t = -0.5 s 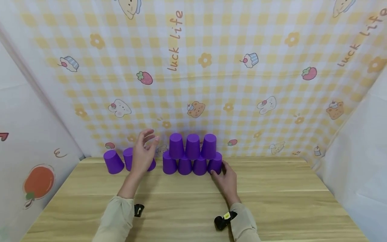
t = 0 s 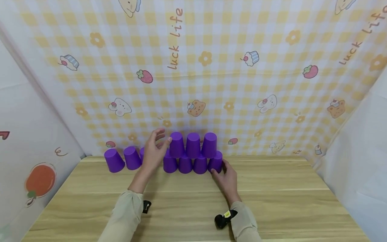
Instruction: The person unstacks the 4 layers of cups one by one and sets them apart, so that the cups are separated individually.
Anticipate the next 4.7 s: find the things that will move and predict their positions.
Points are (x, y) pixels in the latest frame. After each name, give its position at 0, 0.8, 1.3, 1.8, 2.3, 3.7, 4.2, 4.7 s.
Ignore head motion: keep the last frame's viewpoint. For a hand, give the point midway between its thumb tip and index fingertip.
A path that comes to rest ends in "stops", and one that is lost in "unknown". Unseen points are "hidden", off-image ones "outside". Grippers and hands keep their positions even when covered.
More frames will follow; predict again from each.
purple plastic cup: (177, 145) (176, 144) (176, 144) (175, 142) (171, 142) (157, 143) (148, 143) (136, 145)
left hand: (164, 134) (172, 138) (172, 139) (170, 137) (166, 136) (150, 138) (140, 139) (127, 142)

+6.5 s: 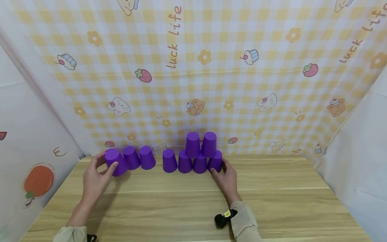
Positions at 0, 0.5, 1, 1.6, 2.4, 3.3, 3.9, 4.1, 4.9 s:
left hand: (106, 160) (104, 163) (103, 164) (105, 165) (102, 153) (134, 141) (166, 146) (171, 149) (186, 143)

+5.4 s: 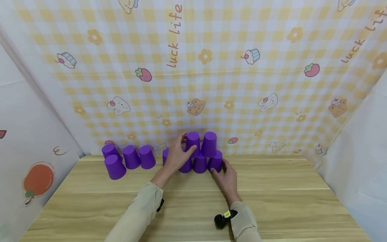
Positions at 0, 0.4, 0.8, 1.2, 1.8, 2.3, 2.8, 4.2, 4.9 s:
purple plastic cup: (192, 144) (192, 144) (190, 144) (184, 144) (179, 145) (177, 146) (172, 148) (149, 154) (139, 159)
left hand: (190, 140) (190, 141) (187, 141) (180, 141) (174, 141) (172, 143) (168, 145) (143, 151) (132, 156)

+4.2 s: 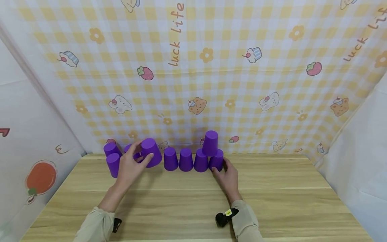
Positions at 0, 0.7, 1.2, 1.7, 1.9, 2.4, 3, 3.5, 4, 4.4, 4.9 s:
purple plastic cup: (114, 165) (114, 165) (114, 165) (114, 165) (114, 165) (105, 160) (102, 162) (105, 165) stops
purple plastic cup: (151, 152) (141, 157) (136, 161) (132, 163) (131, 163) (127, 166) stops
left hand: (145, 149) (134, 154) (129, 157) (125, 159) (124, 160) (120, 163) (116, 163) (114, 156) (119, 149) (134, 142) (161, 138)

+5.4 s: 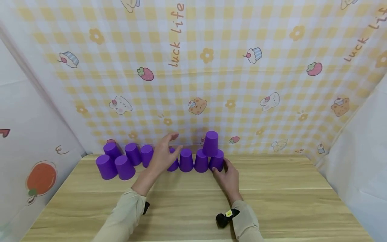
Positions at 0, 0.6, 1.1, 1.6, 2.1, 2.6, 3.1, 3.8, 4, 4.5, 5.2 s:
purple plastic cup: (210, 144) (210, 144) (211, 143) (210, 143) (211, 144) (208, 144) (202, 143) (185, 142) (178, 142) (161, 147) (148, 160)
left hand: (178, 141) (199, 140) (208, 139) (210, 139) (210, 139) (207, 139) (202, 138) (182, 138) (176, 138) (157, 142) (143, 156)

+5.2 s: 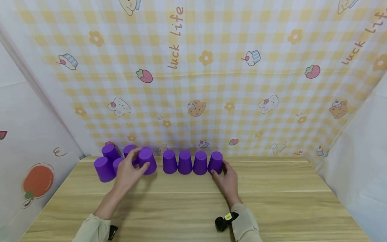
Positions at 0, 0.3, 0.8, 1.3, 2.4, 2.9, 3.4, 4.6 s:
purple plastic cup: (147, 162) (144, 165) (138, 168) stops
left hand: (142, 158) (138, 162) (133, 164) (129, 164) (141, 153) (157, 153) (164, 155) (163, 155)

